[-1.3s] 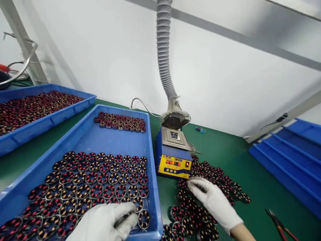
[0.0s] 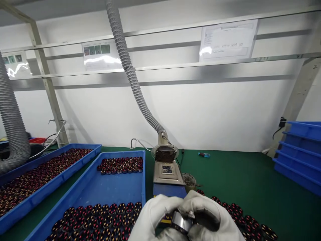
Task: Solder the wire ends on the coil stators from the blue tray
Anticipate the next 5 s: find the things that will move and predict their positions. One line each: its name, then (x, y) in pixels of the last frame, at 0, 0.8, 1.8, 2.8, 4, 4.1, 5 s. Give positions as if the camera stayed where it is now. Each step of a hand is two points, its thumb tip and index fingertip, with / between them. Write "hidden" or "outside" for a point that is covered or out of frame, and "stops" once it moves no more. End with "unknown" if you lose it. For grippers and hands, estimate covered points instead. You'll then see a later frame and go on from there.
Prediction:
coil stator with metal ring: (181, 222) (177, 224) (159, 205) (158, 207) (160, 209) (157, 209) (161, 206)
left hand: (177, 224)/(183, 206) (178, 223)/(178, 214) (154, 200)/(161, 192) (152, 202)/(157, 191) (161, 205)/(162, 199) (147, 198)/(146, 197) (141, 218)/(155, 207)
right hand: (196, 229)/(183, 220) (181, 211)/(186, 217) (166, 202)/(159, 191) (164, 203)/(156, 191) (165, 200)/(152, 193) (166, 202)/(151, 195) (168, 205)/(161, 190)

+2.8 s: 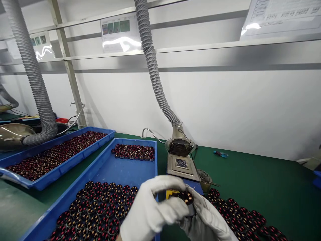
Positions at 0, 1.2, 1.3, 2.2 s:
left hand: (177, 196)/(185, 186) (190, 202)/(192, 196) (172, 191)/(174, 190) (166, 211)/(187, 205)

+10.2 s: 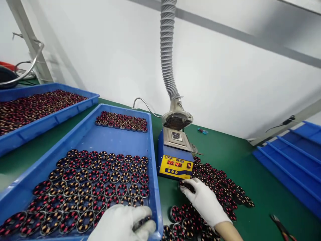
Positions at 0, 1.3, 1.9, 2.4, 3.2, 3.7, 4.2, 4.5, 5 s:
coil stator with metal ring: (187, 187) (229, 169) (226, 173) (236, 182) (226, 169) (215, 168) (217, 171) (216, 174) (209, 170)
left hand: (149, 218)/(153, 224) (222, 174)/(228, 158) (244, 186)/(225, 161) (253, 192)/(233, 170) (235, 174)/(231, 159) (197, 164)/(208, 154) (211, 179)/(224, 156) (211, 163)/(221, 165) (198, 161)/(219, 160)
right hand: (182, 185)/(179, 182) (240, 166)/(213, 148) (239, 180)/(221, 160) (249, 182)/(233, 171) (228, 163)/(211, 152) (227, 167)/(203, 150) (235, 165)/(213, 155) (224, 167)/(200, 155) (212, 165)/(195, 153)

